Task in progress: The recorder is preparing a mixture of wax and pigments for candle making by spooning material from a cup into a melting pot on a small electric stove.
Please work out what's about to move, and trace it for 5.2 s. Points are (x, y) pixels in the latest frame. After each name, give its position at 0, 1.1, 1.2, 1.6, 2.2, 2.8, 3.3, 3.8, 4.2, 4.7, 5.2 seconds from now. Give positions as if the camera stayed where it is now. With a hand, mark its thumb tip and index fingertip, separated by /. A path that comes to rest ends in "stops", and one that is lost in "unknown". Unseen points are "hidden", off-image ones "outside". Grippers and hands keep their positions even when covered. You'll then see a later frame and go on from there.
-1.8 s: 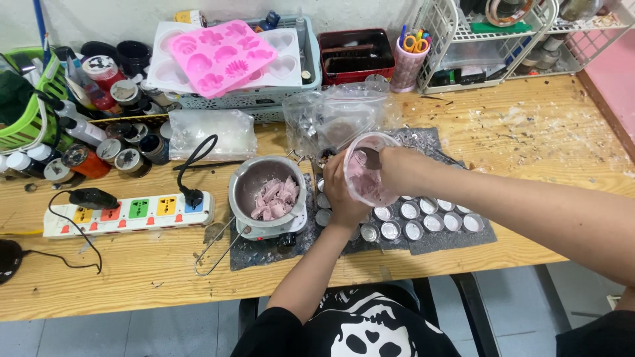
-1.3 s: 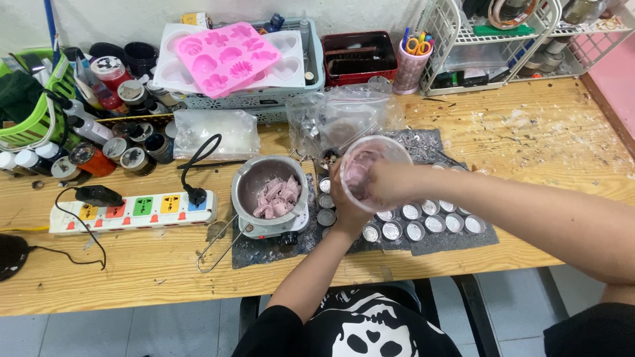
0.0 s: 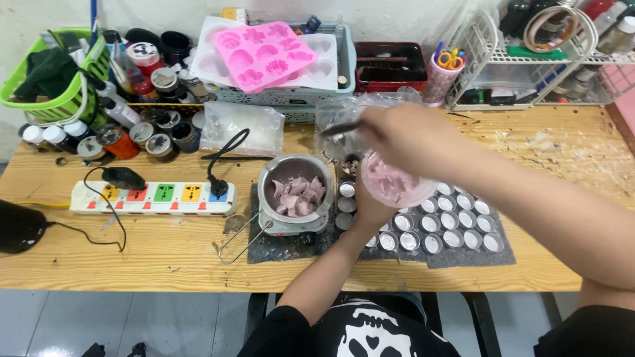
clear plastic cup of pink wax: (395, 178) (392, 178) (393, 177) (392, 171) (387, 177) (390, 171) (383, 177) (383, 171) (389, 166) (420, 164) (397, 167)
metal spoon: (347, 127) (380, 170) (379, 170) (382, 174) (352, 156) (390, 177) (358, 162) (368, 146) (495, 166) (452, 185) (469, 182)
left hand: (405, 190)/(378, 158) (406, 188)/(377, 161) (408, 188)/(378, 160) (411, 190)/(379, 157) (403, 181)/(376, 160) (404, 182)/(376, 158) (394, 180)/(365, 156) (401, 180)/(363, 152) (410, 183)/(372, 148) (420, 185)/(386, 139) (414, 216)/(403, 175)
right hand: (364, 134)/(367, 131) (385, 178)/(389, 156) (381, 178)/(387, 156) (388, 179)/(385, 160) (365, 162)/(350, 146) (402, 184)/(398, 165) (367, 166)/(354, 146) (374, 162)/(361, 146) (450, 172)/(460, 155) (412, 200)/(432, 164) (428, 194)/(452, 162)

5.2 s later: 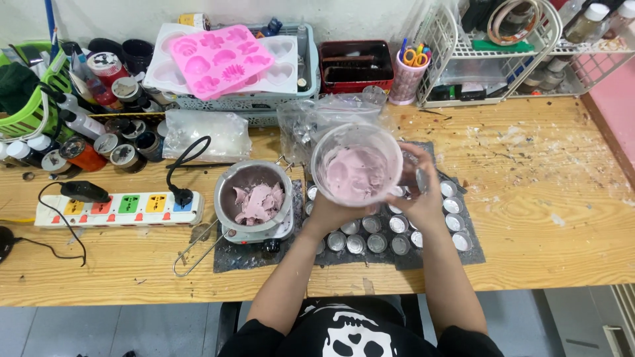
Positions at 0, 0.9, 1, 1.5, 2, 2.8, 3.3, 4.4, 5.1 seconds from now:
clear plastic cup of pink wax: (356, 166) (353, 146) (352, 149) (379, 179) (368, 177) (362, 183) (366, 184) (356, 167) (351, 180)
metal spoon: (421, 178) (428, 156) (420, 157) (385, 171) (364, 168) (359, 188) (379, 194) (384, 159) (288, 146)
left hand: (373, 214)/(363, 173) (376, 184)/(337, 149) (373, 182)/(340, 146) (387, 196)/(358, 153) (366, 183)/(336, 162) (370, 188)/(337, 161) (377, 195)/(354, 161) (373, 187)/(333, 148) (376, 195)/(328, 153)
right hand: (382, 193)/(405, 159) (436, 164)/(425, 173) (430, 165)/(414, 171) (409, 182)/(414, 172) (393, 181)/(391, 175) (367, 188)/(378, 199) (369, 193)/(385, 205) (351, 156)/(378, 164) (315, 151)/(320, 141)

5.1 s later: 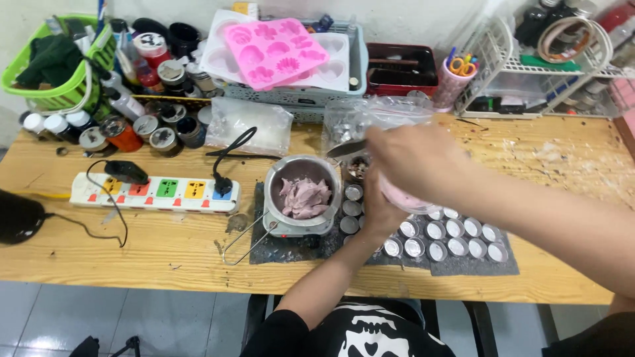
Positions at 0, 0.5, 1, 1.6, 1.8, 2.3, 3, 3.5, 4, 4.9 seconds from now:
clear plastic cup of pink wax: (405, 186) (419, 186) (421, 192) (424, 208) (424, 209) (427, 214) (421, 182) (416, 180) (418, 182) (412, 171)
metal spoon: (352, 148) (415, 177) (416, 186) (419, 198) (418, 197) (417, 189) (415, 177) (421, 175) (418, 191) (445, 187)
left hand: (428, 204)/(384, 158) (408, 186)/(393, 165) (415, 190)/(400, 166) (421, 209)/(418, 178) (421, 215)/(421, 178) (417, 234)/(428, 185) (418, 192)/(402, 162) (417, 196)/(396, 155) (416, 197)/(399, 161) (428, 196)/(406, 152)
right hand: (382, 155)/(387, 145) (445, 190)/(446, 184) (442, 204)/(439, 202) (442, 217)/(438, 217) (437, 216)/(434, 216) (437, 219)/(437, 220) (445, 197)/(440, 187) (453, 188)/(452, 182) (446, 199)/(437, 192) (417, 194)/(433, 201)

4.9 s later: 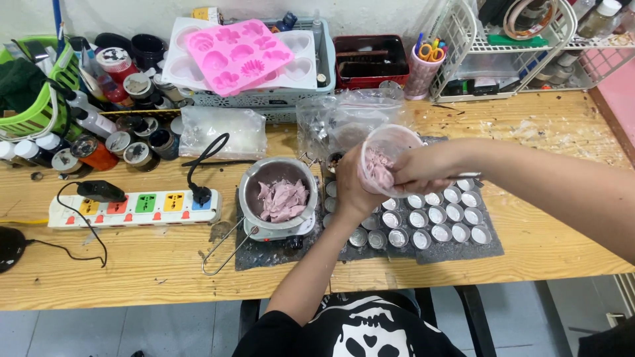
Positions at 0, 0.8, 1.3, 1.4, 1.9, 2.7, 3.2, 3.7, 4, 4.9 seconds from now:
clear plastic cup of pink wax: (388, 162) (396, 152) (391, 175) (391, 177) (394, 178) (400, 178) (401, 187) (394, 186) (395, 184) (383, 175)
metal spoon: (422, 176) (309, 158) (386, 161) (385, 163) (378, 173) (390, 173) (413, 193) (418, 199) (416, 199) (390, 172)
left hand: (406, 186)/(380, 143) (396, 187)/(365, 151) (396, 182)/(365, 156) (396, 185)/(363, 159) (402, 189)/(373, 156) (398, 183)/(376, 155) (396, 191)/(382, 165) (400, 195)/(387, 174) (398, 195)/(394, 174) (384, 178)/(371, 164)
right hand: (395, 184)/(411, 191) (335, 162)/(336, 150) (418, 171)/(419, 164) (415, 172)/(414, 162) (393, 185)/(394, 182) (412, 185)/(405, 168) (402, 186)/(402, 187) (396, 190)/(399, 198) (399, 194)/(407, 207) (419, 182)/(416, 178)

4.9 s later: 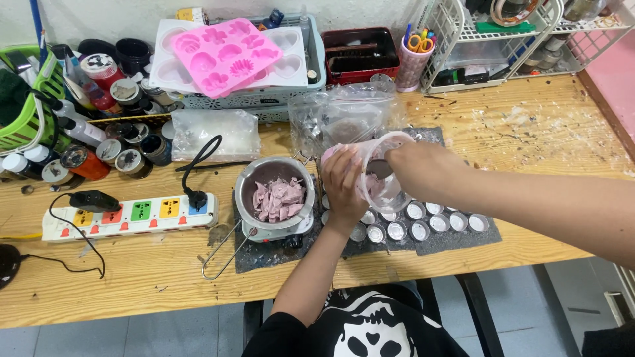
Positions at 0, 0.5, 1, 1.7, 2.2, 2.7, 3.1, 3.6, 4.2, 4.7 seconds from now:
clear plastic cup of pink wax: (373, 171) (380, 178) (382, 175) (385, 181) (391, 172) (391, 169) (390, 163) (377, 160) (386, 148) (387, 151)
metal spoon: (380, 168) (381, 176) (379, 174) (383, 180) (391, 174) (389, 176) (396, 173) (397, 151) (284, 162) (272, 177)
left hand: (374, 174)/(359, 161) (386, 184)/(364, 165) (379, 178)/(361, 163) (388, 189)/(368, 163) (390, 184)/(368, 155) (393, 187)/(368, 150) (394, 190)/(367, 145) (391, 186)/(354, 146) (389, 182)/(367, 153) (393, 188)/(371, 156)
right hand: (409, 176)/(405, 172) (409, 187)/(405, 185) (406, 191)/(405, 191) (389, 191)/(396, 190) (400, 183)/(398, 178) (403, 186)/(407, 187) (405, 182)/(412, 180) (387, 154)/(395, 166) (307, 166)/(314, 161) (304, 174)/(286, 158)

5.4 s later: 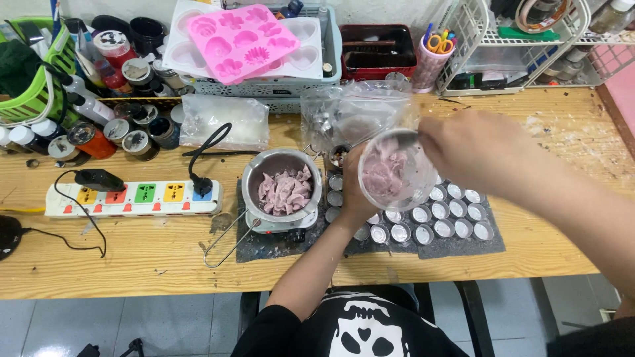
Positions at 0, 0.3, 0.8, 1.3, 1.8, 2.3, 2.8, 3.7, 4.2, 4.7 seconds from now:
clear plastic cup of pink wax: (394, 171) (395, 174) (393, 176) (403, 187) (398, 169) (393, 167) (398, 146) (402, 174) (398, 176) (400, 182)
metal spoon: (410, 137) (397, 167) (376, 177) (392, 183) (409, 189) (379, 154) (306, 155) (392, 168) (406, 169) (398, 177)
left hand: (406, 185)/(374, 142) (397, 181)/(369, 158) (393, 180)/(369, 157) (397, 185)/(389, 160) (401, 186)/(383, 146) (411, 188)/(380, 145) (401, 179)/(377, 146) (397, 175)/(385, 152) (400, 189)/(394, 159) (404, 197)/(402, 165)
right hand: (419, 141)/(426, 138) (422, 180)/(423, 170) (395, 193)/(394, 189) (393, 205)/(393, 200) (396, 188)/(401, 190) (350, 154)/(355, 165) (332, 154)/(336, 151) (414, 178)/(415, 169) (437, 182)/(437, 171) (421, 196)/(419, 192)

